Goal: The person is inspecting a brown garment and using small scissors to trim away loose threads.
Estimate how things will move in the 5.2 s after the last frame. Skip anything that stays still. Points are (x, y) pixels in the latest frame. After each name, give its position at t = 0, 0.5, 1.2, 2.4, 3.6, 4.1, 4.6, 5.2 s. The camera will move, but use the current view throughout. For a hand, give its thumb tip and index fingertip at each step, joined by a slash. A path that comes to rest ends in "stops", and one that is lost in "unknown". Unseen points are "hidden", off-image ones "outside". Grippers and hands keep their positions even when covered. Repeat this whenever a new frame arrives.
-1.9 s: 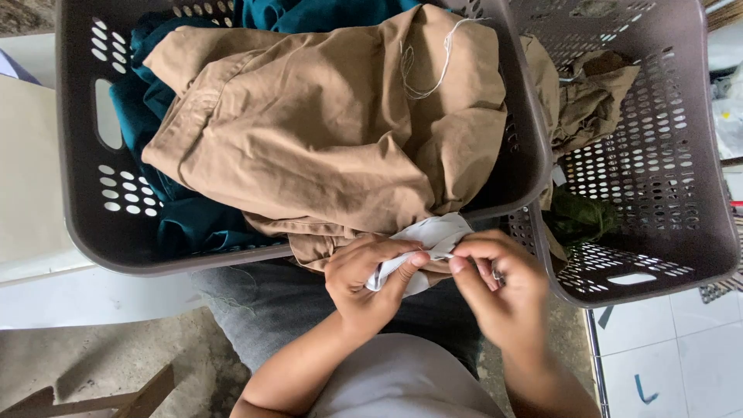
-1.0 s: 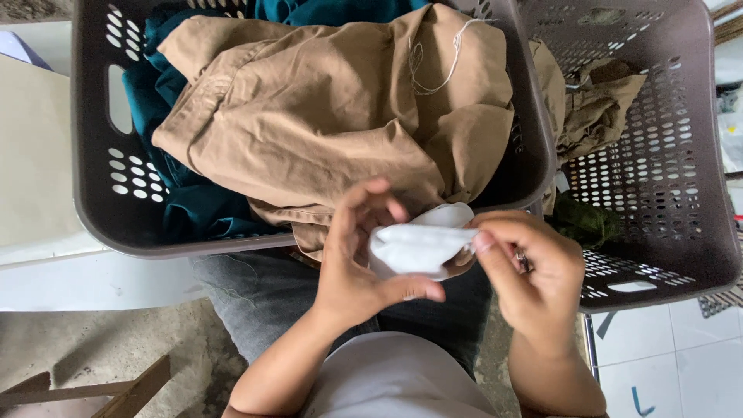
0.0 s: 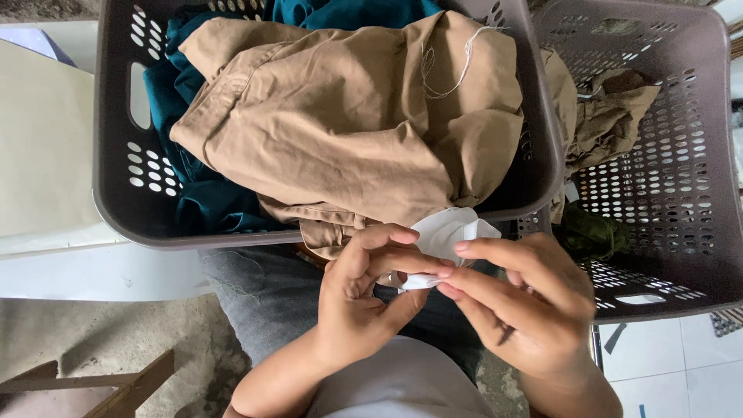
small black thread snips: hidden hidden (498, 277) (480, 255) (482, 267) (510, 264) (493, 272) (487, 277)
left hand: (429, 284)/(410, 240) (444, 290)/(441, 256) (331, 223)/(346, 237) (415, 271)/(411, 208) (421, 253)/(420, 243) (399, 247)/(367, 246) (447, 264)/(449, 263) (427, 251)/(428, 258)
right hand: (444, 279)/(447, 270) (449, 253)/(445, 255) (430, 280)/(440, 263) (434, 239)/(436, 232) (453, 253)/(452, 251) (482, 250)/(476, 245) (464, 255)/(461, 255) (466, 259)/(461, 264)

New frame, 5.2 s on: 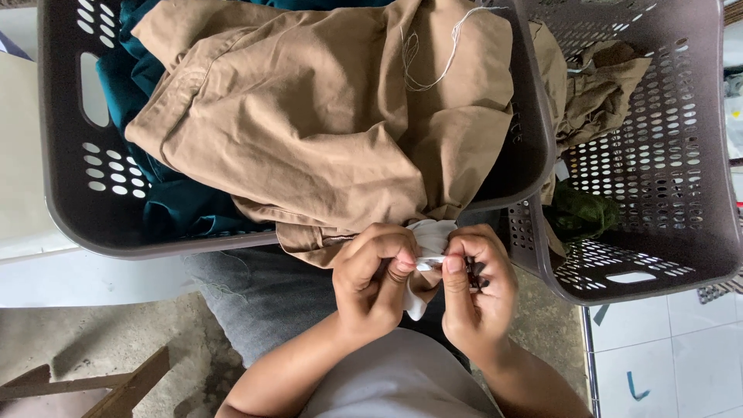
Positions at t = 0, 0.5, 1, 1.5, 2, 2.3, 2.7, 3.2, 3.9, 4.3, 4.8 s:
small black thread snips: (475, 275) (483, 270) (492, 276) (484, 288) (494, 291) (510, 274) (487, 284) (464, 288) (455, 275) (457, 286) (492, 282)
left hand: (409, 252)/(411, 259) (425, 260)/(418, 241) (407, 245)/(405, 240) (414, 251)/(414, 249) (412, 247)/(409, 245) (395, 252)/(428, 257) (436, 269)/(422, 252) (428, 265)/(425, 262) (421, 263)/(430, 264) (425, 268)/(408, 253) (423, 263)/(409, 253)
right hand: (452, 257)/(447, 262) (457, 250)/(453, 253) (440, 270)/(441, 267) (443, 261)/(441, 261) (451, 260)/(455, 249) (476, 262)/(484, 241) (474, 297)/(489, 235) (456, 288)/(459, 268) (458, 284)/(458, 269) (452, 292)/(452, 268) (456, 286)/(463, 257)

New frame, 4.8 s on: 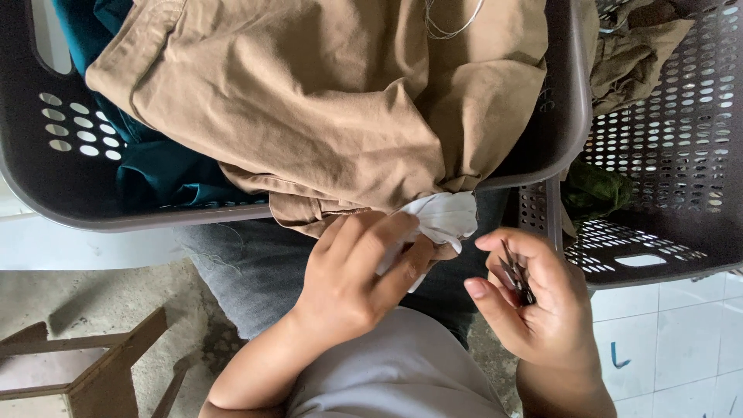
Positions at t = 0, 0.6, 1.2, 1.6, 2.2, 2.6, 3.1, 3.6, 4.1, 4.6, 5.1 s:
small black thread snips: (515, 276) (490, 270) (474, 283) (492, 262) (524, 257) (487, 285) (479, 275) (483, 272) (482, 306) (422, 277) (557, 289)
left hand: (441, 253)/(425, 242) (404, 255)/(418, 251) (432, 267)/(421, 242) (432, 270)/(420, 241) (425, 275)/(429, 273) (433, 254)/(445, 270) (441, 256)/(455, 271) (429, 260)/(446, 280) (406, 258)/(402, 254) (409, 273)/(405, 265) (346, 289)/(350, 284)
right hand: (473, 279)/(483, 246) (483, 276)/(472, 242) (444, 257)/(440, 255) (454, 256)/(456, 258) (532, 285)/(499, 217) (479, 286)/(489, 262) (472, 273)/(475, 261) (476, 272)/(481, 259) (451, 292)/(462, 270) (426, 291)/(435, 271) (491, 279)/(539, 240)

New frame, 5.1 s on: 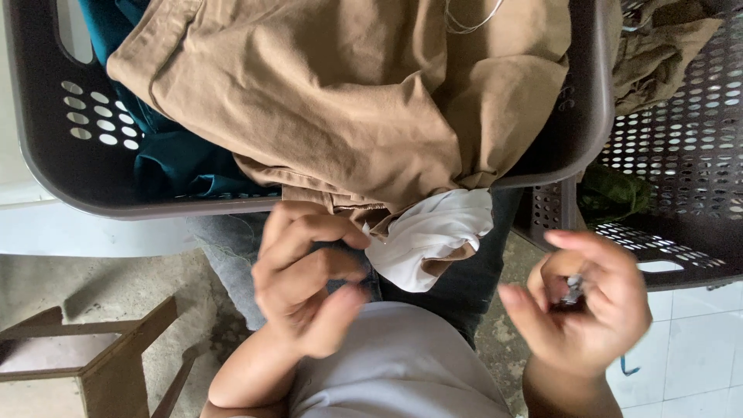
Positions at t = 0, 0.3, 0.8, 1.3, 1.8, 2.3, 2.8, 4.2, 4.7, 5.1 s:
brown trousers with white pocket lining: (348, 88) (347, 86) (347, 88) (337, 96) (333, 97) (330, 104) (342, 102) (311, 112) (278, 119) (266, 127)
small black thread snips: (571, 290) (529, 271) (512, 224) (507, 277) (507, 226) (481, 250) (508, 228) (495, 226) (436, 312) (376, 290)
left hand: (358, 282)/(361, 277) (464, 261)/(462, 231) (432, 247)/(439, 231) (436, 241)/(437, 231) (409, 257)/(407, 240) (339, 224)/(315, 237) (322, 295)/(312, 167) (313, 264)/(312, 227) (375, 276)/(361, 255) (357, 291)/(358, 256)
right hand: (503, 278)/(555, 240) (476, 235)/(471, 229) (473, 240)/(458, 232) (444, 252)/(456, 244) (475, 251)/(457, 236) (445, 258)/(438, 261) (478, 239)/(459, 230) (467, 240)/(448, 224) (426, 321)/(438, 268) (366, 292)/(377, 266)

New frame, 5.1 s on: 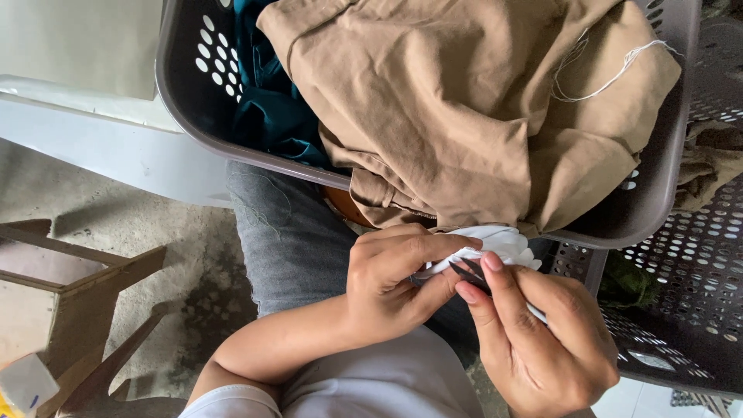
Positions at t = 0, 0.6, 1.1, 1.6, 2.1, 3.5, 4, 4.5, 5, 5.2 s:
brown trousers with white pocket lining: (462, 104) (463, 105) (467, 104) (468, 107) (463, 108) (471, 110) (475, 97) (481, 90) (472, 87) (470, 87)
small black thread snips: (482, 280) (480, 265) (486, 262) (501, 267) (510, 271) (568, 296) (620, 294) (616, 290) (619, 274) (561, 272)
left hand: (469, 274)/(471, 245) (469, 267)/(463, 246) (473, 263)/(466, 246) (474, 270)/(479, 244) (476, 267)/(484, 250) (402, 184)/(409, 178) (545, 148)/(534, 153) (526, 215)/(502, 174) (518, 200)/(497, 166) (520, 198)/(500, 167)
right hand: (467, 280)/(491, 259) (472, 271)/(485, 245) (486, 272)/(488, 245) (484, 273)/(496, 234) (498, 274)/(508, 236) (497, 250)/(539, 306) (555, 256)/(587, 293) (558, 257)/(583, 291) (581, 257)/(584, 278) (577, 277)/(548, 266)

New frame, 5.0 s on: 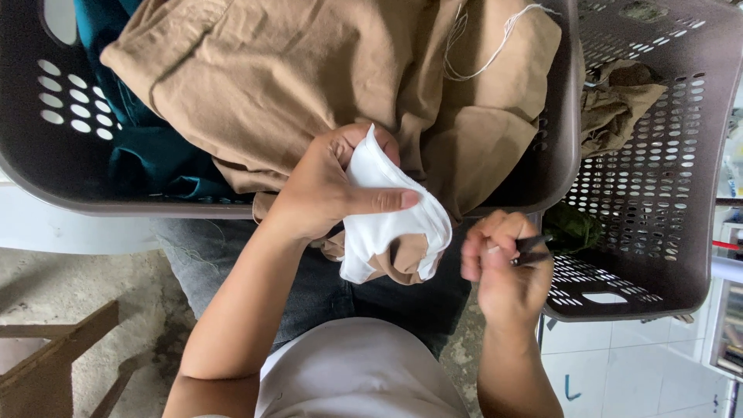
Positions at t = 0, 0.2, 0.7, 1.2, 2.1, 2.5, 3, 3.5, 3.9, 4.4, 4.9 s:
small black thread snips: (526, 251) (480, 258) (454, 262) (450, 263) (445, 261) (449, 260) (482, 251) (477, 238) (484, 224) (464, 234) (454, 233)
left hand: (414, 202)/(388, 170) (416, 199)/(392, 170) (414, 199)/(390, 170) (412, 200)/(391, 168) (411, 200)/(389, 168) (411, 200)/(390, 168) (407, 234)/(410, 170) (393, 187)/(393, 166) (402, 209)/(408, 170) (402, 207)/(409, 191) (404, 207)/(405, 193)
right hand: (489, 242)/(498, 261) (491, 261)/(469, 252) (448, 277)/(444, 270) (451, 264)/(441, 270) (446, 256)/(437, 269) (451, 256)/(438, 266) (493, 245)/(465, 229) (444, 237)/(445, 236) (526, 227)/(468, 205) (476, 237)/(453, 238) (463, 234)/(481, 272)

